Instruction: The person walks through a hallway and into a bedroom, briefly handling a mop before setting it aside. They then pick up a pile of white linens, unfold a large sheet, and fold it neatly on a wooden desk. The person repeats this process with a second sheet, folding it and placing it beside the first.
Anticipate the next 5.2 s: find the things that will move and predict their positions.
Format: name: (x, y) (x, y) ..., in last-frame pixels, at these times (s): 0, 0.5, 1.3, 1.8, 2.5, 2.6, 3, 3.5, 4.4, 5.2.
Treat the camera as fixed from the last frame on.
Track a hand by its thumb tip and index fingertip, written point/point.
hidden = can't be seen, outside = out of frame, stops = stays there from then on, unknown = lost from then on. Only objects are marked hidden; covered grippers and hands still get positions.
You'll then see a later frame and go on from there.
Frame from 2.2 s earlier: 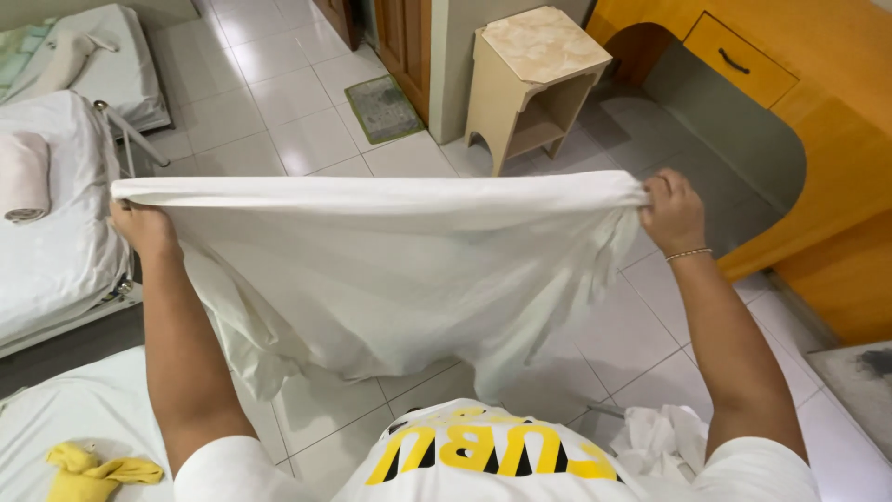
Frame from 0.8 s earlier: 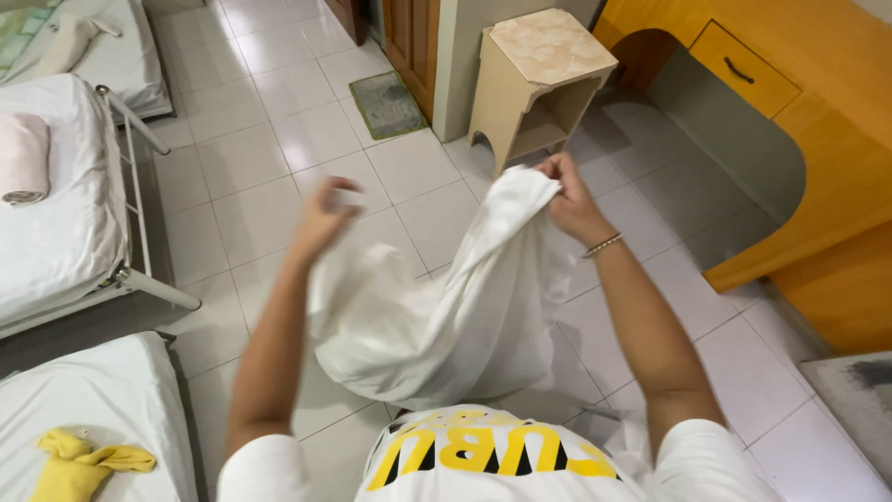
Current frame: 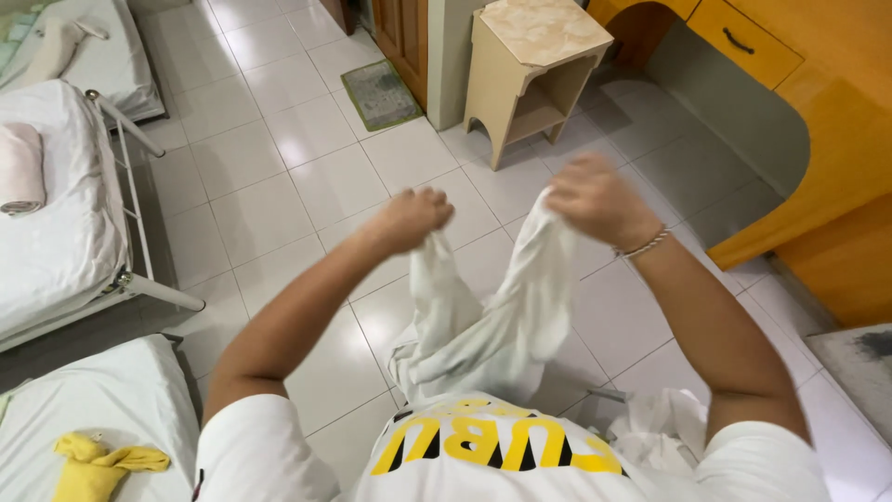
white fitted sheet: (488, 335) (446, 306) (441, 321) (436, 256) (448, 265) (453, 273) (439, 283) (443, 278) (422, 254) (412, 234)
left hand: (428, 228)/(447, 218) (456, 199)/(461, 175) (464, 254)/(492, 216) (375, 153)/(384, 131) (343, 185)/(352, 173) (371, 185)/(390, 173) (407, 171)/(416, 157) (427, 198)/(459, 184) (402, 172)/(413, 152) (192, 140)/(191, 125)
right hand: (560, 199)/(563, 206) (469, 237)/(464, 221) (477, 196)/(468, 184) (488, 185)/(483, 161) (516, 216)/(524, 205) (491, 234)/(500, 225) (443, 317)/(445, 294) (494, 238)/(496, 224) (503, 201)/(497, 201) (592, 166)/(619, 141)

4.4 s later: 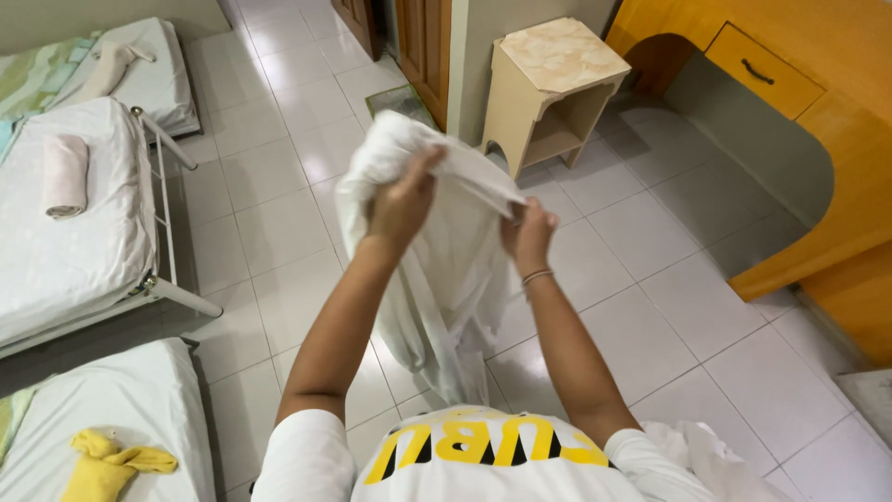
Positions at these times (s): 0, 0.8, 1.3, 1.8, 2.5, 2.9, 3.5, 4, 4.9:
white fitted sheet: (443, 251) (435, 232) (430, 231) (483, 286) (458, 283) (477, 260) (499, 287) (527, 301) (500, 277)
left hand: (429, 170)/(440, 150) (240, 138)/(240, 125) (221, 148)/(215, 134) (486, 238)/(460, 204) (454, 211)/(438, 188) (445, 208)/(412, 181) (519, 219)/(492, 190) (553, 235)/(535, 204) (323, 173)/(312, 162)
right hand: (522, 205)/(516, 206) (609, 173)/(637, 149) (583, 207)/(614, 172) (487, 234)/(508, 187) (490, 318)/(490, 293) (603, 211)/(618, 204) (567, 226)/(568, 227) (555, 280)/(585, 247) (724, 259)/(742, 250)

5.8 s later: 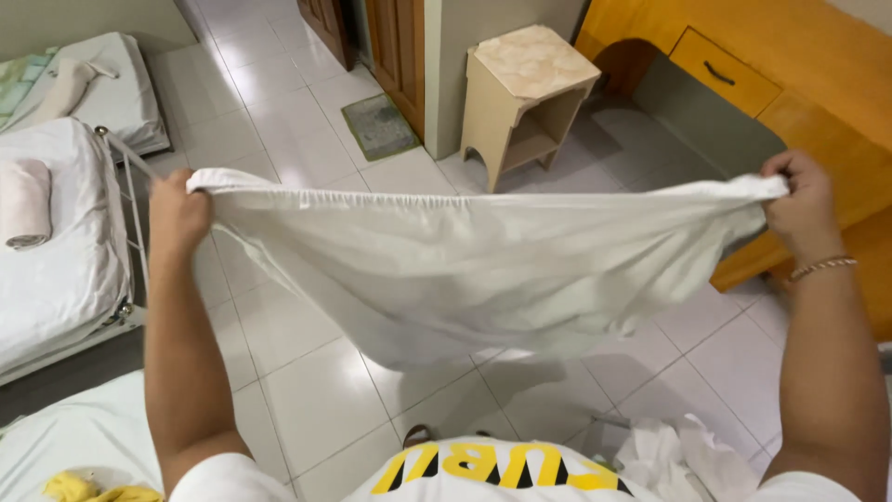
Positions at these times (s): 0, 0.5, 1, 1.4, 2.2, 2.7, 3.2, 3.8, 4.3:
white fitted sheet: (474, 265) (457, 251) (462, 234) (452, 230) (467, 224) (476, 288) (418, 287) (386, 299) (417, 262)
left hand: (198, 194)/(187, 182) (164, 163)/(155, 173) (190, 186)/(178, 189) (189, 175)/(215, 154) (194, 175)/(206, 188) (276, 268)/(270, 266) (197, 237)/(177, 232) (113, 245)/(105, 241) (144, 252)/(123, 244)
right hand: (754, 184)/(763, 180) (734, 170)/(734, 174) (744, 161)/(729, 155) (686, 166)/(666, 161) (720, 113)/(705, 93) (644, 146)/(635, 133) (614, 187)/(610, 189) (589, 245)/(585, 241) (631, 166)/(637, 165)

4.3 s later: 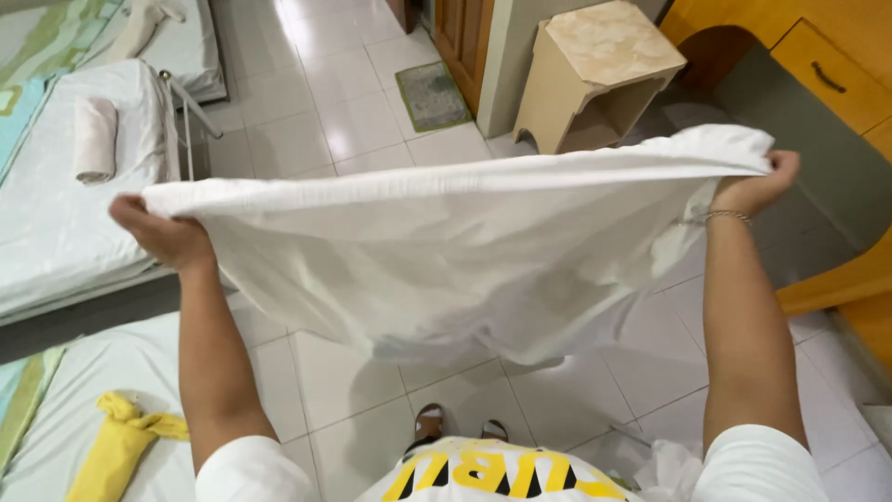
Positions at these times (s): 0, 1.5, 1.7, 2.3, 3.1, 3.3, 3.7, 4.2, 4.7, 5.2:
white fitted sheet: (446, 251) (469, 276) (487, 310) (464, 301) (457, 288) (451, 304) (450, 298) (462, 248) (380, 200) (360, 247)
left hand: (184, 207)/(164, 197) (512, 217)/(523, 228) (510, 206)/(514, 210) (489, 161)/(497, 179) (453, 174)/(473, 167) (457, 181)/(481, 177) (474, 189)/(492, 188) (412, 134)/(419, 153) (84, 66)/(122, 67) (94, 133)/(90, 122)
right hand: (698, 173)/(706, 174) (535, 245)/(531, 221) (535, 249)/(536, 246) (530, 246)/(540, 233) (492, 252)/(524, 221) (493, 236)/(551, 199) (502, 230)/(543, 194) (510, 224)/(540, 193) (579, 265)/(605, 230) (621, 275)/(628, 265)

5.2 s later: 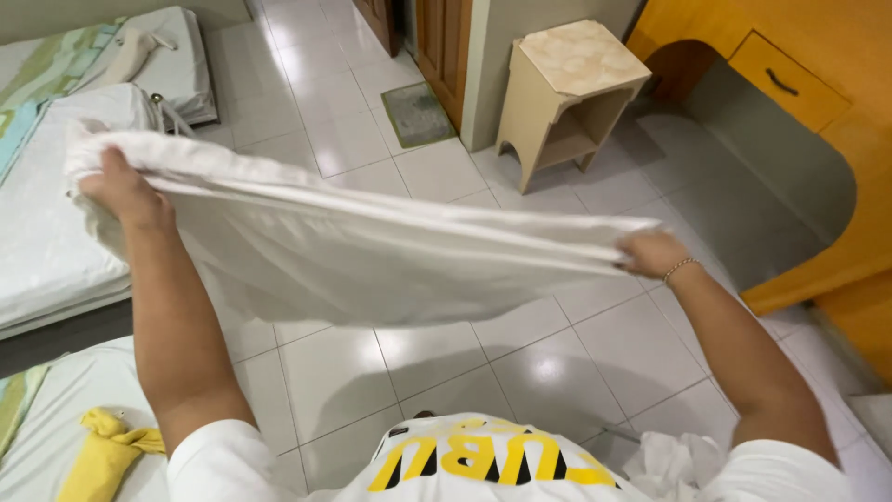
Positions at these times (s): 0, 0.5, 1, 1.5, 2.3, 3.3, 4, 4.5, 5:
white fitted sheet: (362, 244) (374, 258) (388, 243) (397, 233) (473, 231) (668, 128) (873, 135) (866, 156) (839, 161)
left hand: (106, 143)/(102, 133) (122, 159)/(118, 146) (161, 161)/(160, 153) (167, 164)/(173, 153) (298, 96)/(311, 88) outside outside (652, 254)/(646, 258) (624, 214)/(635, 223)
right hand: (616, 262)/(622, 253) (639, 231)/(645, 222) (662, 240)/(663, 236) (679, 180)/(672, 161) (763, 284)/(761, 272) (879, 308)/outside (838, 297)/(816, 308) outside outside

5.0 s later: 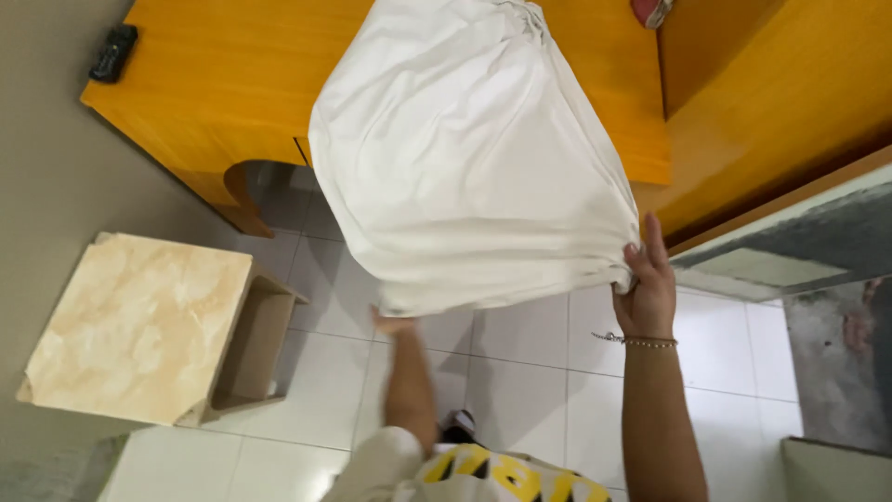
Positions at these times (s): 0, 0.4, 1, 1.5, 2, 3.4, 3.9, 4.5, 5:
white fitted sheet: (467, 167) (443, 168) (436, 173) (444, 163) (446, 175) (425, 185) (432, 150) (463, 145) (473, 145)
left hand: (368, 308)/(384, 293) (246, 271)/(239, 273) (448, 283)/(437, 258) (473, 242)/(472, 233) (545, 325)/(545, 292) (230, 276)/(219, 274) (191, 119)/(179, 103) (354, 28)/(346, 36) (365, 59)/(362, 51)
right hand: (626, 244)/(637, 230) (607, 272)/(617, 242) (526, 278)/(529, 264) (542, 305)/(550, 278) (547, 317)/(542, 307) (622, 278)/(622, 262) (712, 190)/(702, 179) (586, 58)/(593, 52) (565, 63)/(575, 59)

